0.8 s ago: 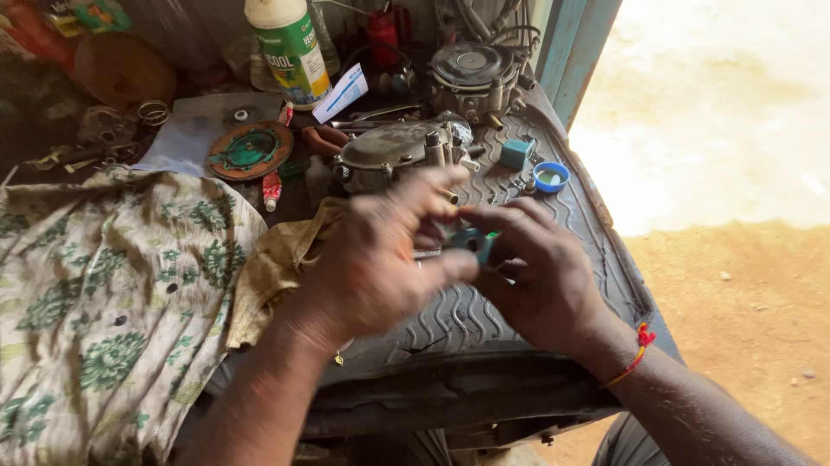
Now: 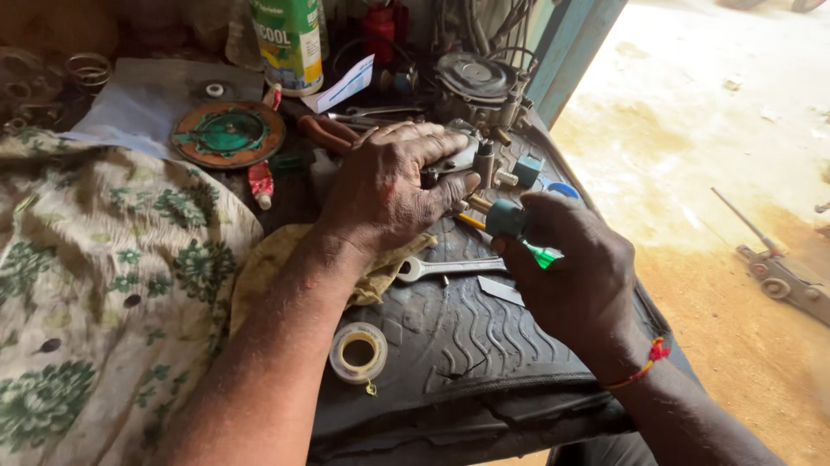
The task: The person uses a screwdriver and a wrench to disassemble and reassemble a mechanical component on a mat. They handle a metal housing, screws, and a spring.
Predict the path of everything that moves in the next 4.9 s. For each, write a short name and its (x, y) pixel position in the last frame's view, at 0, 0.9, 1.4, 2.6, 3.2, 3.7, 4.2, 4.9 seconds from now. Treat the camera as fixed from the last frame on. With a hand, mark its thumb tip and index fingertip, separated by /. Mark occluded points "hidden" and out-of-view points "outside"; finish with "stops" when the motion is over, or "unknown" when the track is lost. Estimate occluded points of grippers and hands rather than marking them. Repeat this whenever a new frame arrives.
teal solenoid coil block: (506, 219) (497, 212) (494, 216) (504, 216) (492, 236) (579, 181) (511, 147) (512, 144)
teal solenoid coil block: (527, 170) (527, 170) (527, 170) (527, 170) (527, 170) (527, 170) (527, 170) (530, 202)
left hand: (475, 181)/(464, 136) (466, 173)/(457, 135) (464, 171)/(455, 134) (481, 181)/(454, 140) (485, 183)/(455, 136) (464, 176)/(441, 140) (464, 178)/(439, 141) (466, 172)/(440, 134)
right hand: (502, 237)/(525, 195) (491, 225)/(527, 246) (505, 196)/(496, 222) (477, 220)/(474, 214) (492, 215)/(483, 236) (553, 197)/(562, 175) (510, 151)/(526, 129) (515, 223)/(523, 185)

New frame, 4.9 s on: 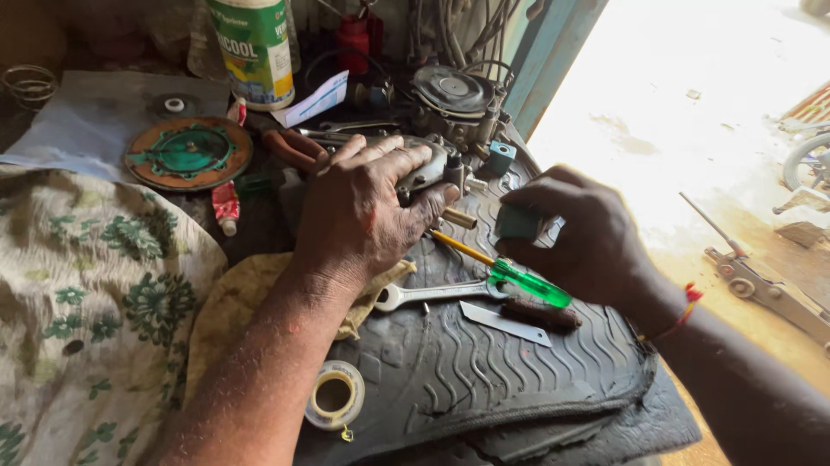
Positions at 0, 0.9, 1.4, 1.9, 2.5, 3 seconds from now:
teal solenoid coil block: (519, 223) (497, 227) (484, 230) (475, 216) (466, 224) (465, 231)
right hand: (503, 244)/(511, 204) (476, 217)/(470, 214) (475, 253)/(481, 215) (467, 230)/(480, 226) (456, 249)/(482, 209) (485, 213)/(466, 261)

